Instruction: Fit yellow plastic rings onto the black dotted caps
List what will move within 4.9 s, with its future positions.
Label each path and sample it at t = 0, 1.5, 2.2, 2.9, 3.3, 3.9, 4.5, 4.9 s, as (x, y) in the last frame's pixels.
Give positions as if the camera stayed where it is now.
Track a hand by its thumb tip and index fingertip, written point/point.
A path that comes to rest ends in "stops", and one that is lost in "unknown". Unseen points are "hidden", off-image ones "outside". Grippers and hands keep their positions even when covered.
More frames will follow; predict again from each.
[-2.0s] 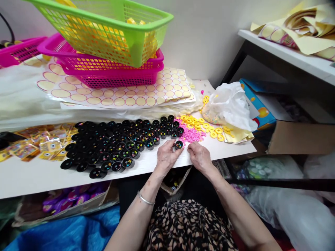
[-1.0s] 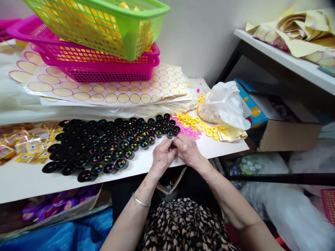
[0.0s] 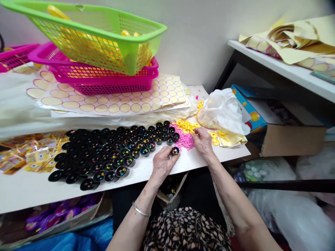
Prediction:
black dotted cap: (175, 151) (176, 152) hidden hidden (178, 155) (176, 160) (183, 174) (183, 181)
yellow plastic ring: (195, 130) (180, 160) (175, 150) (177, 152) (178, 152) (175, 154) (182, 170) (183, 176)
left hand: (179, 154)/(177, 151) (179, 159)/(177, 161) (170, 145)/(171, 151) (179, 147)/(176, 150) (179, 146)/(176, 149) (181, 160)/(176, 152) (187, 178)/(186, 167) (185, 184)/(187, 171)
right hand: (193, 135)/(191, 133) (181, 164)/(177, 156) (173, 154)/(174, 151) (180, 145)/(177, 148) (179, 144)/(177, 145) (179, 152)/(178, 154) (184, 153)/(181, 163) (188, 168)/(178, 171)

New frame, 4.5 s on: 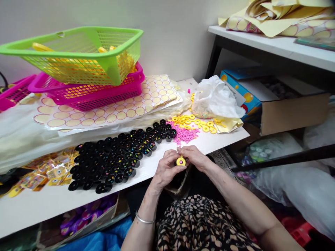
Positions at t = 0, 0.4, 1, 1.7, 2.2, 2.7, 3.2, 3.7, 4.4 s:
black dotted cap: (169, 137) (169, 137) (169, 137) (169, 137) (167, 136) (168, 146) (170, 147) stops
yellow plastic ring: (181, 162) (181, 167) (185, 172) (178, 181) hidden hidden hidden hidden hidden
left hand: (186, 168)/(184, 158) (184, 173)/(184, 162) (191, 181)/(192, 170) (170, 162)/(174, 155) (172, 137)/(168, 143) (171, 148)/(169, 152) (175, 149)/(171, 150) (175, 150)/(171, 150) (174, 150)/(171, 153)
right hand: (179, 146)/(180, 156) (184, 159)/(177, 164) (186, 182)/(176, 168) (175, 188)/(172, 178) (187, 161)/(185, 161) (197, 136)/(196, 138) (180, 147)/(181, 149) (184, 147)/(183, 149) (178, 145)/(176, 147)

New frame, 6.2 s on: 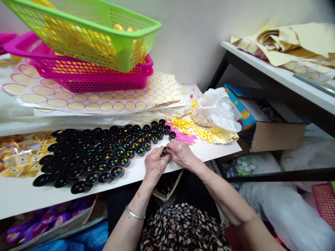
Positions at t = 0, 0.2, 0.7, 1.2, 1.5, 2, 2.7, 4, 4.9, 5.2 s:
black dotted cap: (165, 151) (167, 150) (167, 150) (167, 151) (167, 151) (167, 151) hidden hidden (168, 162) hidden
yellow plastic ring: hidden hidden (192, 126) (174, 164) (173, 166) (170, 155) (169, 149) (167, 153) (168, 158) (174, 166)
left hand: (169, 154)/(167, 153) (171, 153)/(167, 154) (171, 155)/(165, 147) (173, 159)/(172, 163) (171, 161)/(170, 168) (167, 154)/(167, 158) (167, 146)/(169, 148) (171, 155)/(170, 147) (174, 164)/(172, 158) (173, 170)/(178, 164)
right hand: (171, 149)/(169, 151) (181, 137)/(180, 137) (190, 128)/(188, 130) (174, 159)/(173, 157) (171, 167)/(169, 166) (168, 160)/(168, 156) (167, 153)/(167, 152) (167, 146)/(168, 152) (177, 168)/(172, 155) (175, 177)/(167, 161)

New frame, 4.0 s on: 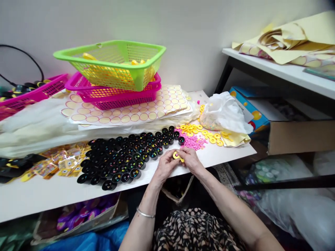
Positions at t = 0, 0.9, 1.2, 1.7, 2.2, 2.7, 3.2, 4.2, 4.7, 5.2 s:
black dotted cap: (181, 140) (181, 140) (181, 140) (181, 140) (181, 140) (182, 137) (176, 152) (177, 154) stops
yellow plastic ring: (176, 155) (178, 161) (183, 168) (184, 173) (177, 192) hidden hidden hidden hidden hidden
left hand: (180, 158)/(180, 150) (183, 166)/(182, 160) (183, 171)/(187, 166) (183, 177)/(189, 171) (174, 164)/(178, 160) (184, 140)/(182, 140) (179, 155)/(176, 149) (180, 157)/(178, 151) stops
right hand: (177, 150)/(177, 155) (186, 170)/(181, 158) (184, 178)/(177, 163) (180, 182)/(177, 169) (177, 199)/(173, 189) (172, 192)/(172, 187) (195, 164)/(193, 166) (202, 145)/(201, 144) (200, 143)/(199, 145) (195, 157)/(193, 161)

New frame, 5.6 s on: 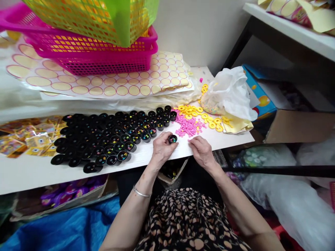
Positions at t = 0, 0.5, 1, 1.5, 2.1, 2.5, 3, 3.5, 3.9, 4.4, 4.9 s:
left hand: (176, 143)/(175, 136) (176, 143)/(174, 136) (176, 143)/(174, 137) (176, 144)/(174, 137) (177, 144)/(177, 139) (175, 145)/(177, 139) (175, 145)/(176, 139) (176, 144)/(175, 136) (178, 146)/(177, 138) (181, 151)/(178, 137) (180, 151)/(178, 136)
right hand: (192, 144)/(188, 144) (187, 142)/(186, 139) (191, 139)/(190, 142) (192, 139)/(192, 141) (174, 139)/(173, 142) (174, 140)/(173, 143) (177, 140)/(175, 140) (210, 126)/(213, 123) (210, 126)/(212, 125) (207, 126)/(210, 123) (209, 124)/(213, 122)

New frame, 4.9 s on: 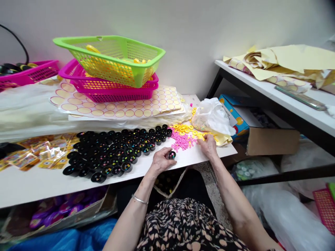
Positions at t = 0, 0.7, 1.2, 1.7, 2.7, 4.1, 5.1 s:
yellow plastic ring: (202, 138) (173, 154) (173, 153) (173, 155) (171, 157) (163, 193) (179, 186)
left hand: (176, 162)/(174, 150) (163, 148)/(165, 153) (173, 150)/(173, 156) (173, 149)/(171, 156) (173, 149)/(172, 155) (164, 201)/(170, 193) (182, 194)/(186, 192)
right hand: (199, 139)/(203, 138) (172, 158)/(173, 154) (172, 155)/(174, 153) (174, 150)/(173, 154) (173, 149)/(173, 154) (164, 188)/(162, 183) (178, 193)/(172, 182)

